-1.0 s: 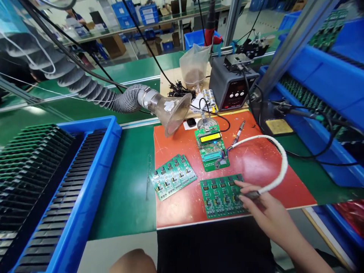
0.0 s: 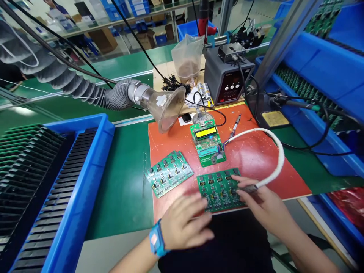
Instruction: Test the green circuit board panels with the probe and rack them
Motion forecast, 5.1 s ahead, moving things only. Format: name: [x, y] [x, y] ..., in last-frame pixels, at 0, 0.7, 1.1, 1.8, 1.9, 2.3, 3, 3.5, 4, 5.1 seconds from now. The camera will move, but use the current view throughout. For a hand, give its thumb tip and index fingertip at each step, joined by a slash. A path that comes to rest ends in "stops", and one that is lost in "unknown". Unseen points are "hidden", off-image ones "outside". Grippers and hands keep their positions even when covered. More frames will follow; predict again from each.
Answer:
test probe with white wrapped cable: [250, 188] [258, 190] [248, 193] [244, 193] [245, 194] [244, 194] [243, 193] [243, 193] [243, 193] [239, 196]
left hand: [212, 231]/[209, 205] [214, 218]/[208, 192] [214, 218]/[208, 192] [214, 218]/[208, 192] [214, 219]/[208, 192] [214, 218]/[211, 195] [214, 222]/[205, 198] [214, 223]/[204, 198] [215, 221]/[204, 196] [215, 221]/[206, 193]
right hand: [239, 191]/[239, 188] [243, 190]/[243, 187] [236, 194]/[235, 191] [232, 193]/[231, 192] [232, 194]/[231, 192] [232, 193]/[232, 192] [232, 193]/[232, 192] [232, 193]/[231, 192] [232, 193]/[231, 192] [227, 196]/[226, 194]

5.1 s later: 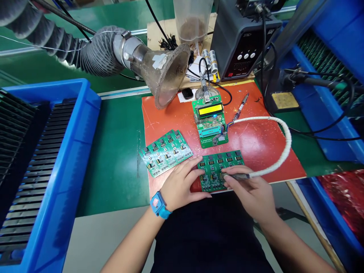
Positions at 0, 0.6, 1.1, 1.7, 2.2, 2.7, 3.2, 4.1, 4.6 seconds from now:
test probe with white wrapped cable: [241, 177] [233, 177] [235, 177] [235, 177] [235, 177] [235, 176] [234, 177] [231, 179] [226, 179]
right hand: [228, 176]/[227, 174] [222, 175]/[221, 175] [224, 176]/[222, 176] [224, 176]/[222, 175] [224, 175]/[222, 175] [224, 175]/[222, 175] [223, 175]/[222, 175] [219, 177]/[217, 176] [215, 178]/[214, 177]

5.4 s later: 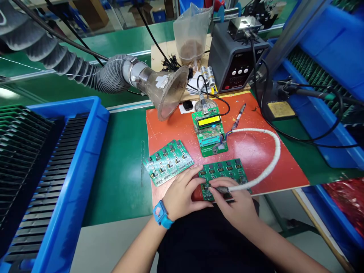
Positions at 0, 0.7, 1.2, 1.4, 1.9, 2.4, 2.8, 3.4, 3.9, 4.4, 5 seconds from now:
test probe with white wrapped cable: [222, 190] [223, 189] [223, 189] [223, 189] [223, 189] [223, 188] [228, 188] [268, 176] [261, 179] [265, 178] [266, 178]
green circuit board panel: [222, 179] [222, 179] [222, 179] [222, 179] [222, 179] [222, 180] [223, 180] [173, 163] stops
left hand: [213, 205]/[205, 182] [212, 207]/[206, 182] [213, 207]/[206, 182] [213, 207]/[206, 179] [216, 208]/[210, 168] [214, 203]/[210, 168] [218, 201]/[213, 164] [168, 180]/[157, 152] [210, 203]/[210, 180] [211, 204]/[209, 180] [212, 205]/[207, 186]
right hand: [213, 188]/[212, 188] [214, 188]/[212, 187] [214, 188]/[212, 187] [214, 187]/[212, 188] [214, 187]/[212, 188] [214, 187]/[212, 187] [216, 188]/[215, 187] [255, 175]/[253, 172] [250, 178]/[249, 175] stops

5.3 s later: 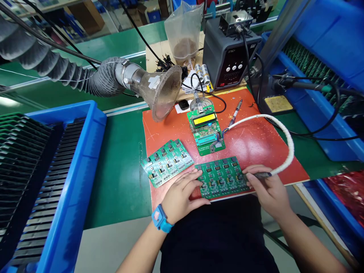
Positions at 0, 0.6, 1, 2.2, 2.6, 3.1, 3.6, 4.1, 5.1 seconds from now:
test probe with white wrapped cable: [263, 175] [263, 174] [263, 174] [267, 178] [253, 178] stops
left hand: [210, 204]/[204, 186] [210, 205]/[204, 183] [209, 200]/[211, 181] [210, 203]/[208, 177] stops
right hand: [249, 174]/[247, 173] [248, 173]/[248, 174] [248, 173]/[247, 173] [250, 175]/[249, 174] [240, 177]/[238, 177] stops

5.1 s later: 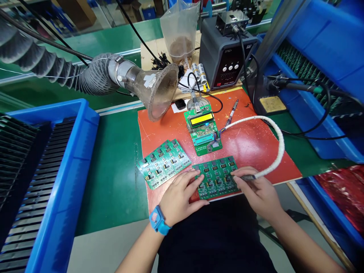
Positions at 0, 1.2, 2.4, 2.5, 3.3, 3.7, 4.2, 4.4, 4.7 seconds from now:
test probe with white wrapped cable: [248, 177] [249, 177] [241, 179] [241, 179] [237, 179] [238, 177] stops
right hand: [237, 177]/[235, 177] [237, 177]/[235, 176] [230, 179]/[228, 178] [229, 179]/[227, 178] [225, 178]/[224, 177] stops

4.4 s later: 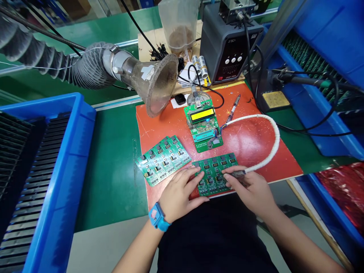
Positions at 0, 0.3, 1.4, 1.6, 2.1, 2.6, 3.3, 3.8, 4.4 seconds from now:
test probe with white wrapped cable: [238, 173] [238, 173] [238, 174] [238, 174] [238, 174] [240, 174] [230, 178] stops
right hand: [226, 174]/[225, 172] [226, 174]/[224, 173] [226, 174]/[224, 173] [226, 174]/[224, 173] [226, 174]/[224, 173] [225, 175]/[225, 173] [219, 179]/[217, 177] stops

